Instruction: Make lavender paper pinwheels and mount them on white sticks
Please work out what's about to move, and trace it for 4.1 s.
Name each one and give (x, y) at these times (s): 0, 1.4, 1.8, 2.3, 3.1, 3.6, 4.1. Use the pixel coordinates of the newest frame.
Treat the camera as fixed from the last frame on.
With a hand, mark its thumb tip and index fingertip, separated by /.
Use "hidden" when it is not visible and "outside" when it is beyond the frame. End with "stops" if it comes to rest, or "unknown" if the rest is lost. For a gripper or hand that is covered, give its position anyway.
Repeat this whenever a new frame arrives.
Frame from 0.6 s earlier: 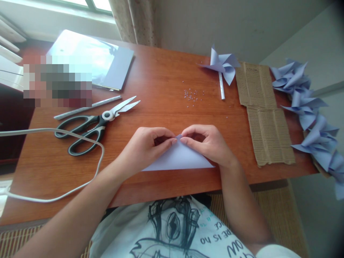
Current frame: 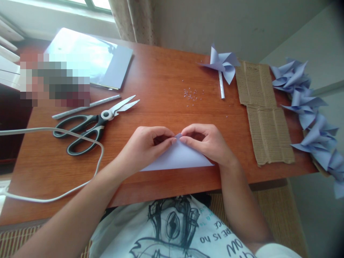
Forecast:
lavender paper sheet: (177, 156) (178, 156) (178, 157) (180, 143) (173, 138) stops
left hand: (176, 141)/(175, 145) (176, 142)/(175, 146) (175, 143)/(175, 145) (171, 138)/(174, 130) (183, 165)/(182, 144) (183, 166)/(181, 145) (187, 171)/(181, 146)
right hand: (179, 140)/(180, 140) (180, 139)/(178, 139) (179, 140)/(178, 141) (178, 123)/(176, 127) (177, 120)/(175, 124) stops

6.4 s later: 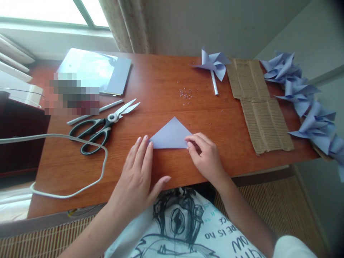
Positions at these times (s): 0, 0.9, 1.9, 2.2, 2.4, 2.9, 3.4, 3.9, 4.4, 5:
lavender paper sheet: (172, 136) (172, 137) (172, 134) (173, 136) (176, 142) (182, 139) (176, 140) (177, 145) (171, 141) (168, 133)
left hand: (166, 175)/(155, 144) (172, 177)/(165, 149) (182, 179)/(172, 147) (179, 177)/(173, 148) (169, 169)/(171, 147) (161, 158)/(161, 129) (160, 165)/(172, 153) (162, 161)/(170, 153) (156, 156)/(162, 145) (180, 166)/(182, 142)
right hand: (190, 143)/(183, 143) (189, 144)/(181, 139) (183, 127)/(178, 118) (177, 127)/(173, 119) (184, 126)/(181, 129) (173, 160)/(166, 155) (174, 157)/(165, 134) (182, 158)/(169, 146) (186, 157)/(179, 147) (180, 137)/(175, 125)

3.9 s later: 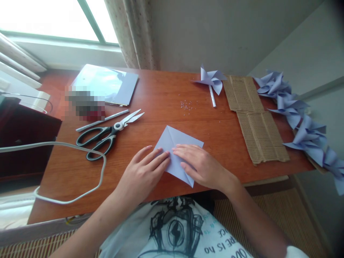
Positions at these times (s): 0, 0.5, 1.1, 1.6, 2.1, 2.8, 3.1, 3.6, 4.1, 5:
lavender paper sheet: (178, 153) (173, 149) (170, 142) (171, 143) (179, 151) (174, 156) stops
left hand: (163, 168)/(171, 161) (158, 163)/(164, 153) (181, 174)/(183, 151) (183, 170)/(181, 148) (175, 157)/(177, 142) (174, 145)/(173, 147) stops
right hand: (182, 166)/(171, 154) (186, 166)/(180, 156) (181, 146)/(177, 135) (180, 133)/(179, 126) (176, 139)/(174, 139) stops

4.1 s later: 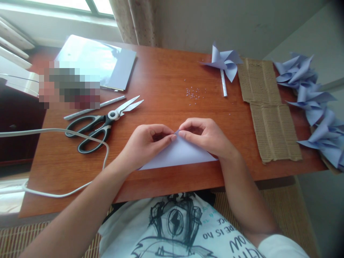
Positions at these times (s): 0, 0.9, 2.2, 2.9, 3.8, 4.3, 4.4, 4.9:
lavender paper sheet: (178, 153) (178, 152) (177, 154) (186, 146) (176, 137) stops
left hand: (177, 137)/(176, 141) (177, 138)/(176, 141) (175, 140)/(175, 144) (184, 148)/(180, 138) (188, 155)/(182, 136) (187, 155)/(182, 137) (187, 155)/(182, 137) (185, 162)/(183, 141)
right hand: (179, 134)/(178, 135) (178, 135)/(178, 135) (180, 136)/(179, 138) (178, 125)/(177, 129) (176, 120)/(177, 124) stops

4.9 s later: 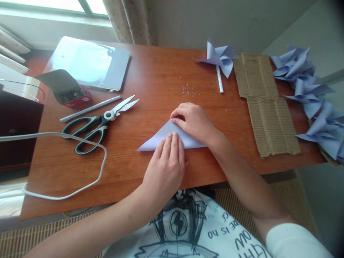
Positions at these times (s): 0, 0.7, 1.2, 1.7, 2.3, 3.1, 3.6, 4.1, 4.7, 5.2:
lavender paper sheet: (172, 135) (172, 136) (171, 136) (172, 137) (171, 137) (170, 137) (170, 138) (173, 137) (175, 138) (183, 129)
left hand: (183, 160)/(180, 139) (201, 187)/(192, 147) (200, 185)/(184, 145) (200, 185)/(185, 144) (181, 183)/(168, 147) (180, 170)/(179, 150) (167, 178)/(163, 151) (166, 177)/(165, 151) (169, 180)/(167, 150) (166, 152)/(168, 142)
right hand: (173, 119)/(172, 122) (175, 119)/(172, 122) (195, 146)/(186, 130) (194, 144)/(185, 140) (185, 140)/(178, 137) (186, 142)/(177, 135) (185, 142)/(179, 131) (192, 129)/(190, 118) (185, 136)/(182, 120) (198, 136)/(198, 127)

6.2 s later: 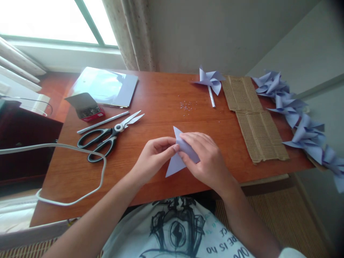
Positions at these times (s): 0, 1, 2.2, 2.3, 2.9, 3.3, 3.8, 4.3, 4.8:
lavender paper sheet: (181, 153) (181, 155) (181, 160) (182, 158) (194, 153) (188, 160) (187, 162) (185, 155) (181, 149)
left hand: (183, 147)/(184, 147) (180, 148)/(178, 143) (183, 148)/(181, 150) (184, 148)/(183, 151) (185, 153)/(183, 155) (186, 153)/(183, 157) (185, 156)/(182, 159) (181, 150)/(179, 154) (174, 143)/(173, 146)
right hand: (181, 152)/(177, 137) (181, 152)/(179, 150) (184, 149)/(184, 150) (187, 146)/(187, 148) (196, 141)/(196, 142) (189, 146)/(190, 149) (187, 148)/(189, 151) (188, 145)/(191, 150) (191, 148)/(196, 159)

